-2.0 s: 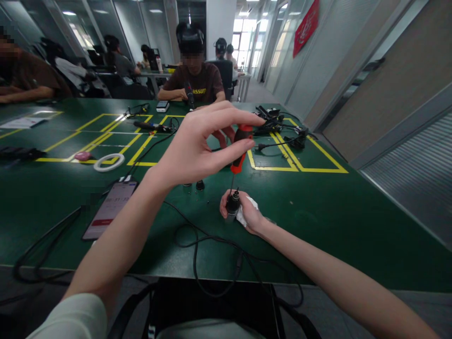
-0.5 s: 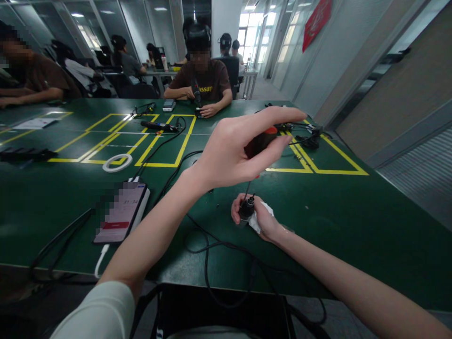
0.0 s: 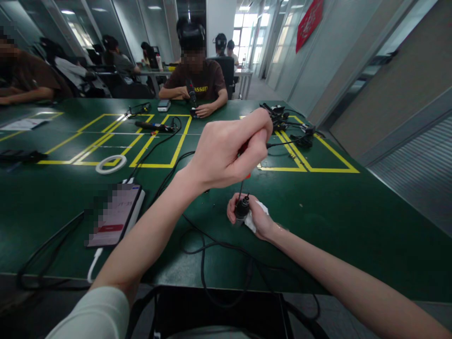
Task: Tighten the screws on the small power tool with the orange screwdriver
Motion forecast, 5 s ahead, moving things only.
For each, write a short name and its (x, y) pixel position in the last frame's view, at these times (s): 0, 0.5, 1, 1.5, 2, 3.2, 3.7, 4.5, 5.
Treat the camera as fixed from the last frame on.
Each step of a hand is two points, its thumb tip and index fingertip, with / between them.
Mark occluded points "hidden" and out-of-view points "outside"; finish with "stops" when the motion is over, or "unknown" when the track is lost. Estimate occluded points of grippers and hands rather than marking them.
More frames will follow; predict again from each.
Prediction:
left hand: (269, 134)/(266, 152) (279, 134)/(276, 141) (271, 137)/(294, 129) (267, 133)/(284, 142) (270, 140)/(280, 151) (293, 146)/(279, 152) (278, 141)/(281, 148) (274, 144)/(274, 154) (276, 142)/(273, 155)

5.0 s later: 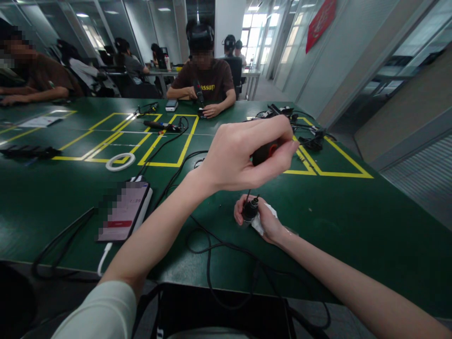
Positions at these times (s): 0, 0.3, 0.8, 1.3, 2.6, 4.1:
orange and black screwdriver: (259, 156) (259, 151) (261, 154) (261, 153) (268, 149) (258, 152)
left hand: (290, 144)/(285, 157) (285, 139)/(297, 143) (284, 143)/(291, 148) (282, 140)/(299, 141) (280, 158)/(286, 128) (286, 132)/(276, 144)
right hand: (244, 195)/(241, 212) (244, 194)/(241, 212) (244, 194)/(241, 212) (247, 191)/(245, 206) (250, 185)/(244, 201) (245, 191)/(242, 208)

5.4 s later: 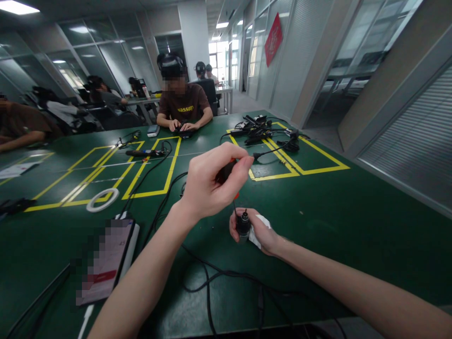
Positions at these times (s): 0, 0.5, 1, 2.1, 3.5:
left hand: (253, 159)/(248, 171) (243, 161)/(263, 146) (248, 159)/(260, 160) (242, 153)/(251, 152) (241, 159)/(256, 160)
right hand: (234, 209)/(234, 228) (235, 210)/(234, 228) (235, 210)/(235, 228) (234, 210)/(236, 228) (250, 196)/(245, 214)

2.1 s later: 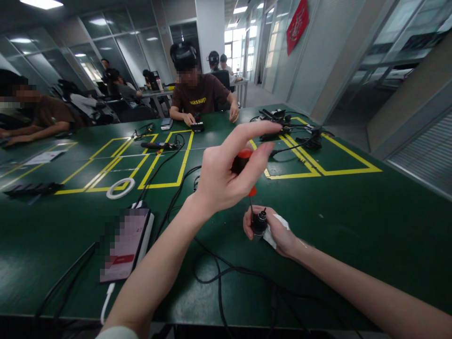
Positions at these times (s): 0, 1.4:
left hand: (272, 147)/(280, 146) (270, 154)/(284, 156)
right hand: (249, 207)/(249, 225) (268, 193)/(261, 211)

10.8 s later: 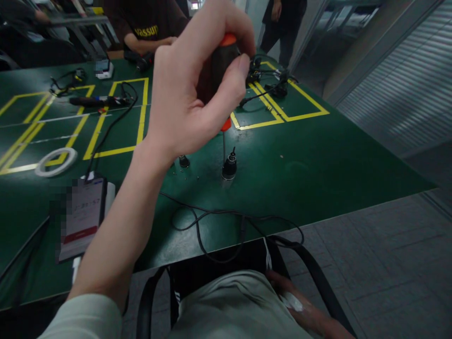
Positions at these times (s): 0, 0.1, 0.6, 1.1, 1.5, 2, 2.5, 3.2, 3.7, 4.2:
left hand: (243, 61)/(249, 60) (241, 60)/(248, 60) (234, 64)/(251, 65) (249, 62)/(257, 69) (241, 58)/(250, 62) (247, 62)/(251, 64) (242, 56)/(247, 60) (247, 64)/(249, 57) (245, 59)/(245, 61) (253, 65)/(246, 63)

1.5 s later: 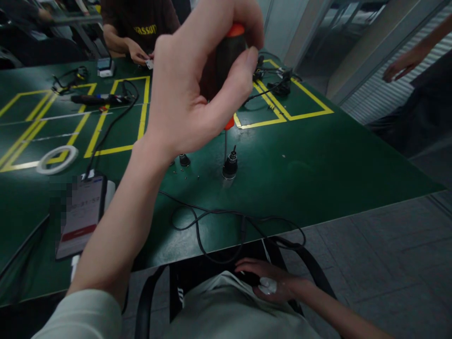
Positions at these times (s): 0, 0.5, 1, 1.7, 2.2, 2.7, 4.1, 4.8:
orange and black screwdriver: (230, 81) (228, 81) (227, 80) (227, 78) (228, 77) (227, 77) (225, 75) (219, 78)
left hand: (243, 50)/(252, 54) (250, 53)/(254, 57) (245, 46)/(250, 53) (249, 55)/(252, 49) (248, 49)/(247, 54) (256, 56)/(248, 57) (258, 44)/(270, 51) (256, 40)/(241, 75)
right hand: (257, 293)/(232, 274) (260, 295)/(257, 294) (254, 298)/(238, 285) (264, 308)/(254, 295) (275, 310)/(264, 293) (253, 299)/(246, 277) (219, 184)/(213, 174) (218, 186)/(214, 174)

